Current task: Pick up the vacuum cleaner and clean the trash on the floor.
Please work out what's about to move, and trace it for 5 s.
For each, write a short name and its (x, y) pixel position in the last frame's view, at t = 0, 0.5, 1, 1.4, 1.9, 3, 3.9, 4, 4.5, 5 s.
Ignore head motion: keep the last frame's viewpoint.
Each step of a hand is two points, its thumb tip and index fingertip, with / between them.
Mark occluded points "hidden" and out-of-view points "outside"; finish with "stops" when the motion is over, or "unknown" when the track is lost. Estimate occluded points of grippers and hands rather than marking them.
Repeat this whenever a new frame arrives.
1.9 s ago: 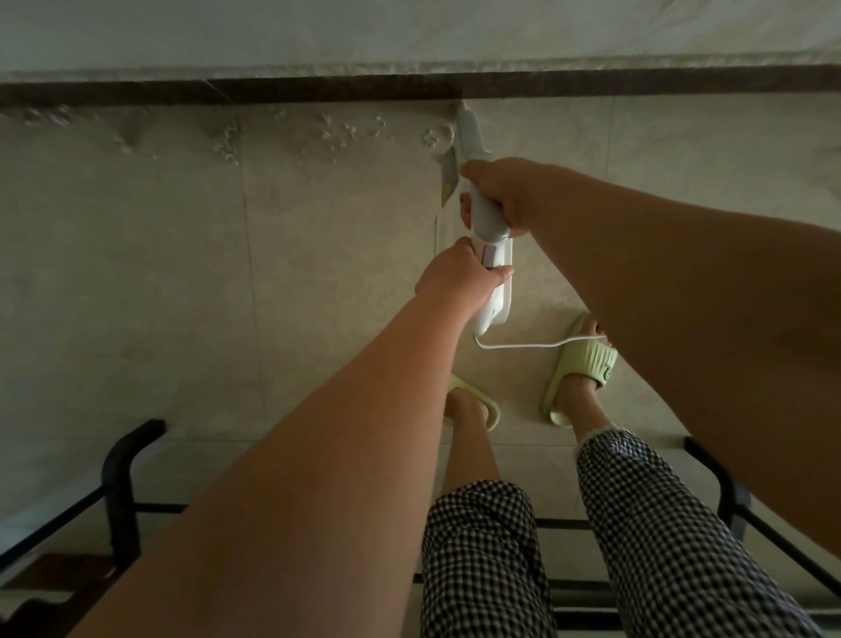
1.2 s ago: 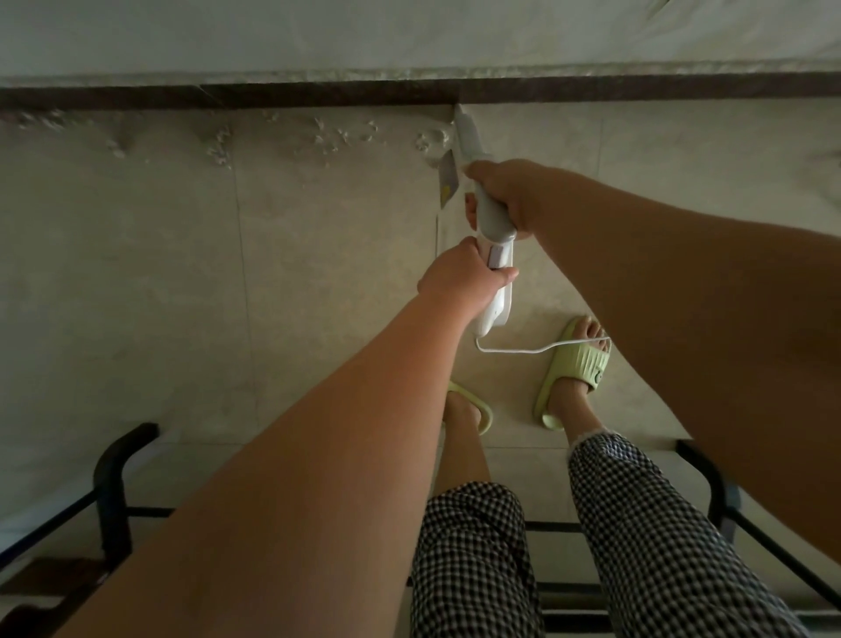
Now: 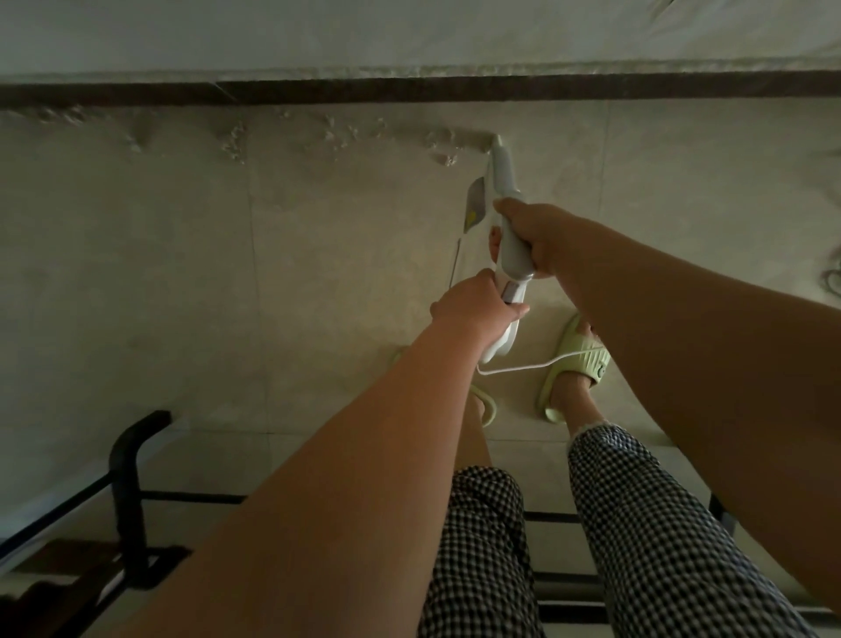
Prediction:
white and grey vacuum cleaner: (494, 245) (459, 263) (442, 258) (420, 256) (417, 235) (409, 197) (316, 202) (313, 204) (301, 207) (325, 199)
left hand: (526, 301)/(495, 291) (490, 318)/(462, 309) (472, 310)/(444, 300) (452, 307)/(426, 298) (446, 287)/(423, 277) (440, 244)/(415, 241) (333, 255)/(319, 248) (329, 257)/(316, 250) (325, 255)/(311, 249) (347, 247)/(331, 241)
right hand: (490, 206)/(490, 227) (450, 225)/(454, 244) (433, 218)/(437, 240) (411, 215)/(416, 237) (411, 196)/(417, 215) (401, 160)/(404, 178) (314, 168)/(314, 181) (309, 172)/(312, 184) (293, 171)/(298, 190) (321, 155)/(326, 178)

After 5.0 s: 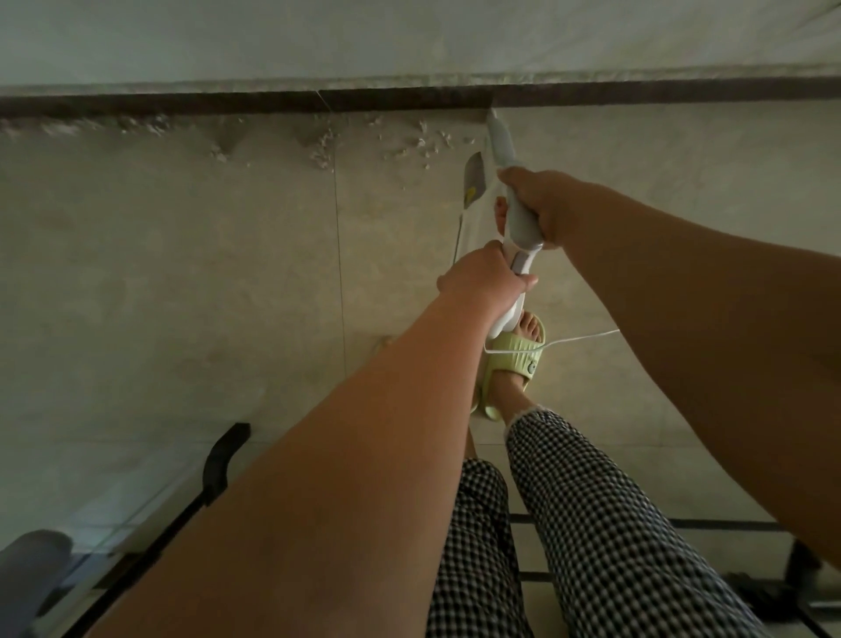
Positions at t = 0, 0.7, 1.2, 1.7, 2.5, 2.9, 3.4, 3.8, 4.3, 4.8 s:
white and grey vacuum cleaner: (501, 220) (491, 255) (465, 251) (447, 258) (429, 267) (432, 227) (410, 229) (408, 255) (399, 286) (377, 320)
left hand: (533, 271)/(502, 262) (523, 310)/(489, 301) (501, 301)/(471, 293) (483, 309)/(454, 302) (465, 318)/(438, 312) (469, 274)/(442, 269) (445, 274)/(418, 269) (444, 303)/(418, 297) (431, 338)/(407, 328) (409, 372)/(391, 361)
right hand: (495, 174)/(497, 198) (484, 217)/(489, 236) (454, 211)/(461, 232) (434, 221)/(443, 239) (418, 230)/(425, 249) (420, 189)/(428, 208) (395, 191)/(402, 211) (395, 219)/(402, 238) (387, 248)/(395, 268) (364, 283)/(371, 302)

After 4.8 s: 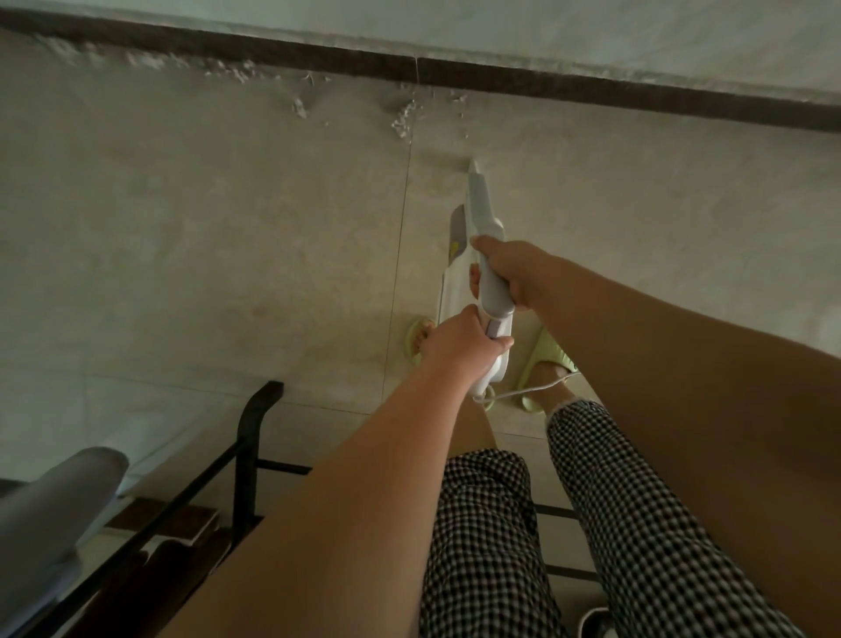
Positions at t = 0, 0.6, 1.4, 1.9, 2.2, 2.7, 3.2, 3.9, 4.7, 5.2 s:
white and grey vacuum cleaner: (478, 280) (458, 238) (462, 191) (448, 190) (423, 192) (402, 195) (391, 188) (385, 191) (430, 224) (444, 207)
left hand: (510, 333)/(486, 322) (487, 287)/(460, 280) (483, 244)/(460, 234) (472, 240)/(448, 232) (444, 240)/(423, 234) (429, 241)/(408, 236) (416, 234)/(396, 231) (412, 234)/(392, 232) (464, 269)/(438, 265) (481, 250)/(451, 247)
right hand: (467, 243)/(473, 262) (449, 202)/(456, 219) (459, 154)/(461, 171) (442, 154)/(446, 172) (414, 153)/(420, 174) (394, 156)/(398, 176) (381, 149)/(388, 168) (373, 151)/(379, 172) (416, 187)/(424, 204) (430, 170)/(435, 186)

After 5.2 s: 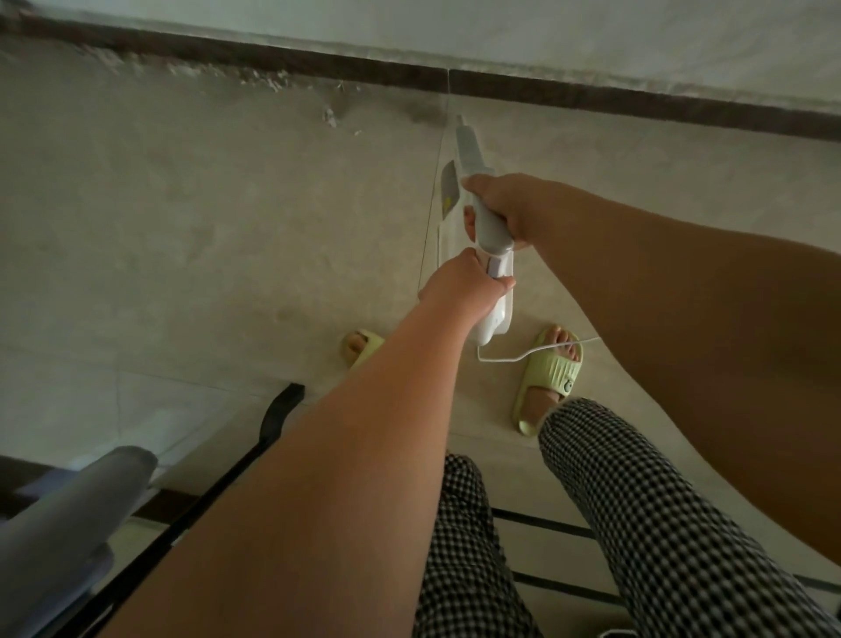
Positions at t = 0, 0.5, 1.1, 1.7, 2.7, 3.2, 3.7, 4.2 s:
white and grey vacuum cleaner: (474, 228) (408, 237) (365, 222) (374, 196) (356, 208) (354, 197) (345, 219) (350, 190)
left hand: (511, 274)/(479, 268) (431, 286)/(412, 278) (381, 272)/(366, 261) (395, 244)/(377, 236) (374, 256)/(359, 249) (374, 243)/(359, 237) (364, 263)/(352, 259) (372, 232)/(359, 230)
right hand: (462, 190)/(466, 207) (401, 201)/(406, 217) (362, 185)/(365, 201) (370, 164)/(372, 176) (351, 173)/(356, 190) (348, 158)/(354, 176) (331, 183)/(342, 201) (337, 153)/(346, 172)

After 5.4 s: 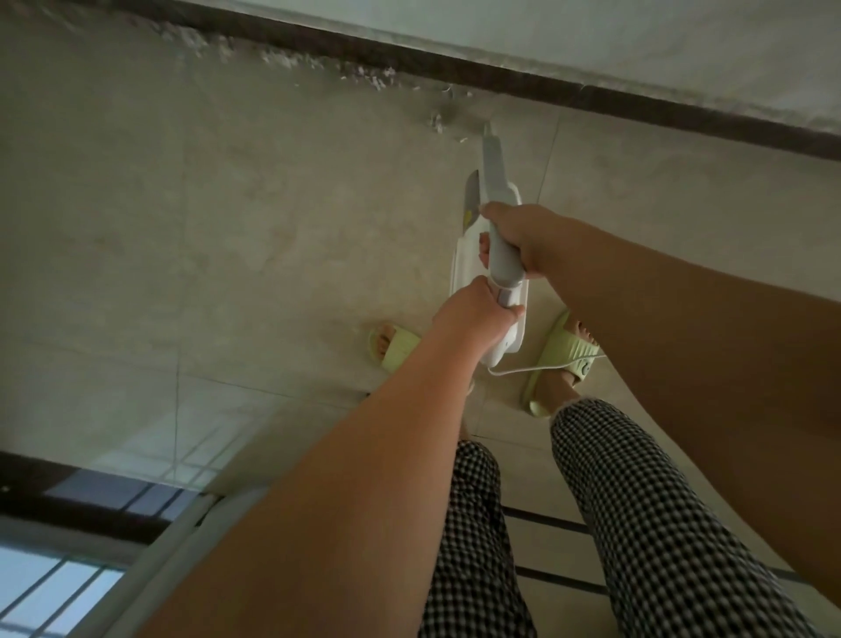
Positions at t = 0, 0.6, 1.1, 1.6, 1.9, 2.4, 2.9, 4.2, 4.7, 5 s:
white and grey vacuum cleaner: (490, 249) (469, 262) (476, 228) (471, 209) (462, 211) (447, 210) (435, 208) (431, 223) (425, 242) (418, 244)
left hand: (522, 301)/(494, 294) (501, 315)/(472, 306) (504, 280)/(476, 273) (498, 262)/(471, 254) (488, 263)/(462, 255) (473, 260)/(447, 253) (463, 258)/(437, 249) (459, 275)/(435, 268) (453, 295)/(430, 287) (447, 297)/(424, 289)
right hand: (476, 212)/(484, 230) (454, 223)/(461, 243) (468, 190)/(473, 208) (466, 170)/(469, 190) (455, 176)/(459, 192) (438, 174)/(443, 192) (426, 169)/(432, 187) (420, 184)/(427, 204) (414, 203)/(422, 224) (409, 203)/(415, 223)

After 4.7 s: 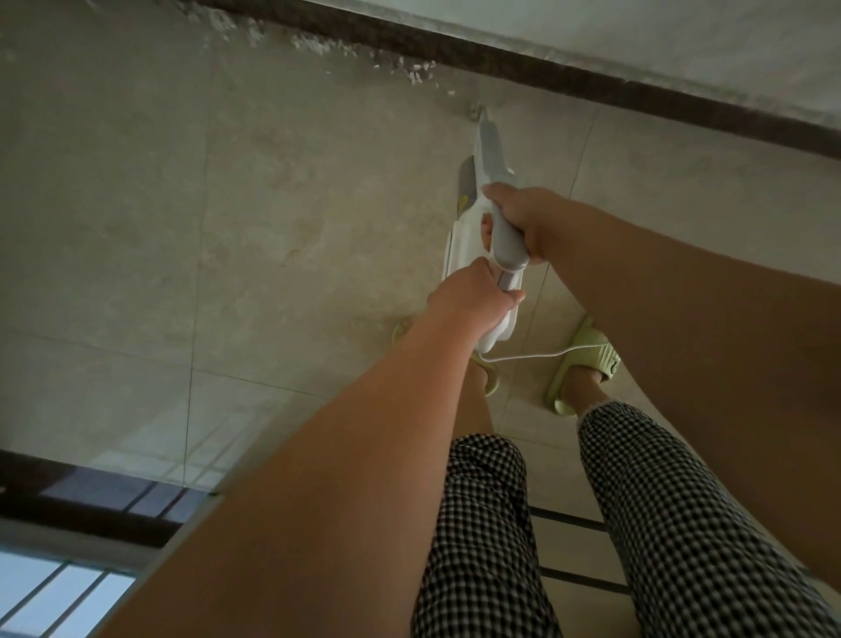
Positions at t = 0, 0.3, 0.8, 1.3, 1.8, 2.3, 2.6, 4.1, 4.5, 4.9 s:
white and grey vacuum cleaner: (489, 233) (483, 234) (472, 214) (453, 192) (412, 180) (381, 143) (376, 115) (309, 129) (304, 137) (300, 140)
left hand: (522, 287)/(492, 279) (516, 289)/(486, 281) (504, 267)/(477, 260) (481, 242)/(456, 237) (433, 229)/(410, 222) (397, 201)/(372, 187) (388, 181)/(363, 168) (306, 193)/(301, 178) (307, 202)/(301, 185) (300, 205)/(295, 187)
right hand: (477, 192)/(483, 215) (473, 192)/(478, 213) (462, 175)/(467, 194) (445, 150)/(451, 171) (404, 140)/(407, 161) (379, 101)/(381, 124) (377, 73)/(374, 99) (320, 89)/(312, 107) (312, 92)/(309, 117) (308, 98)/(303, 119)

